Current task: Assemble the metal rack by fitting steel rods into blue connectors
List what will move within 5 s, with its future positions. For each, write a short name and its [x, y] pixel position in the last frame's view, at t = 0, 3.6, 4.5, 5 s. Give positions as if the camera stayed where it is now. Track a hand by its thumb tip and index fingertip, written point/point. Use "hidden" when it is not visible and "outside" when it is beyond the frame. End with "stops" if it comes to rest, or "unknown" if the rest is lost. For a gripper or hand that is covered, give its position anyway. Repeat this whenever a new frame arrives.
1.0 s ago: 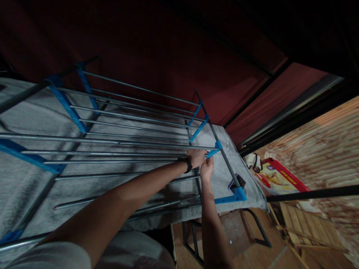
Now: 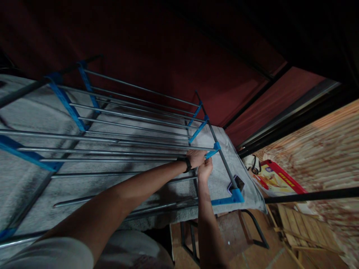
metal rack with blue connectors: [135, 143] [142, 147] [139, 150] [145, 145]
steel rod: [128, 154] [141, 161] [141, 161] hidden
steel rod: [140, 137] [140, 137] [136, 136] [149, 138]
right hand: [203, 159]/[202, 157] [201, 166]/[206, 161] [125, 145]/[122, 142] [114, 139]/[112, 140]

